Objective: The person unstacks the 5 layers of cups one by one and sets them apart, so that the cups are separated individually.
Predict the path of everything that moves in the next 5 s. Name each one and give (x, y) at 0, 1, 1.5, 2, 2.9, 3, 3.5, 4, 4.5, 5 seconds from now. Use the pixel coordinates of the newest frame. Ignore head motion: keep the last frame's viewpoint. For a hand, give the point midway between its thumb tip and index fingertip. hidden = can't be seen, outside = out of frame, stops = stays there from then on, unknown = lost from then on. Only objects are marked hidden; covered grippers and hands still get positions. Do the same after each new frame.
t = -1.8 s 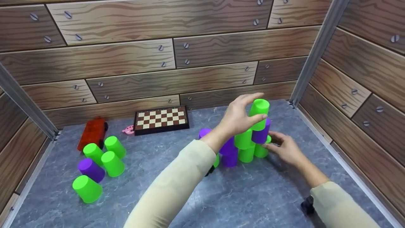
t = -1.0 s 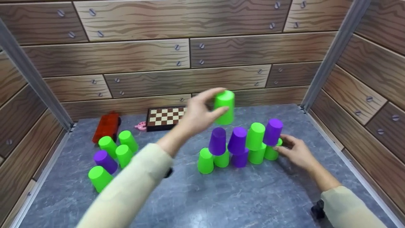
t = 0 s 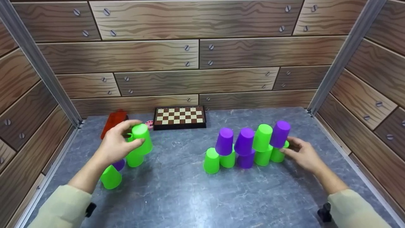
green plastic cup: (142, 139) (133, 163) (132, 166) (133, 168) stops
purple plastic cup: (224, 141) (224, 141) (224, 141) (224, 141) (224, 141) (224, 141) (224, 141) (226, 140) (206, 129) (165, 126)
left hand: (151, 134) (140, 160) (141, 164) (141, 167) (142, 158) (147, 153) (212, 134) (237, 137) (215, 124) (174, 123)

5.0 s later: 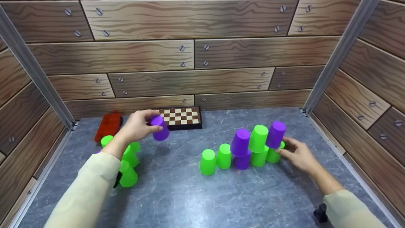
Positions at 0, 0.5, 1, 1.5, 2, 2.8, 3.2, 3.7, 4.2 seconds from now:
purple plastic cup: (159, 128) (149, 135) (147, 139) (147, 140) (148, 140) (152, 138) stops
purple plastic cup: (240, 142) (240, 142) (240, 142) (240, 142) (240, 142) (240, 142) (240, 142) (241, 142) (210, 136)
left hand: (169, 124) (160, 131) (157, 135) (157, 136) (158, 137) (182, 122) (235, 134) (252, 137) (222, 130)

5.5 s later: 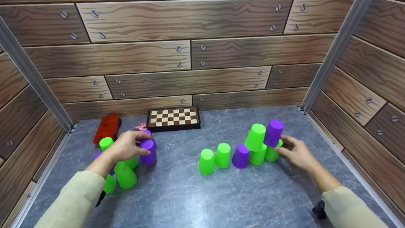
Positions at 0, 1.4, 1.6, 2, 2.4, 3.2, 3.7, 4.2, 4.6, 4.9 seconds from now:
green plastic cup: (256, 137) (256, 137) (256, 137) (256, 137) (256, 137) (256, 137) (256, 137) (236, 132) (203, 131) (179, 134)
left hand: (159, 147) (157, 150) (157, 151) (156, 150) (160, 140) (254, 127) (266, 132) (246, 127) (213, 125) (190, 129)

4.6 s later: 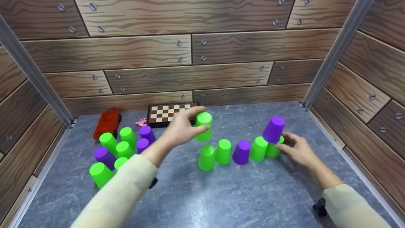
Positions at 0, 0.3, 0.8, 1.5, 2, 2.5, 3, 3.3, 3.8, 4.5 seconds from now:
green plastic cup: (203, 127) (179, 130) (157, 146) (149, 162) (145, 166) stops
left hand: (214, 121) (190, 125) (169, 142) (160, 158) (158, 163) (156, 163) (156, 164) (155, 164) (155, 162) (207, 133)

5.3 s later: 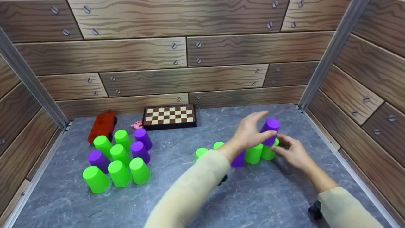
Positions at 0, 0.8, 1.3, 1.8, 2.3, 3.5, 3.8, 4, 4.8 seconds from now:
purple plastic cup: (270, 131) (265, 129) (225, 119) (175, 122) (158, 132) (155, 137) stops
left hand: (275, 124) (274, 125) (235, 115) (187, 119) (169, 130) (169, 135) (168, 134) (173, 129) (213, 155)

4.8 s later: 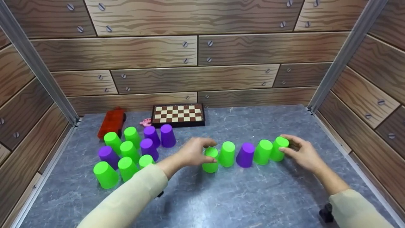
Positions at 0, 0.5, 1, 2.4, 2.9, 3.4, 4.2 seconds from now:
green plastic cup: (210, 160) (204, 154) (175, 147) (166, 150) stops
green plastic cup: (227, 154) (227, 154) (227, 154) (227, 154) (227, 154) (227, 154) (207, 155)
left hand: (222, 155) (215, 151) (187, 144) (179, 148) (185, 141) (235, 147) (215, 151)

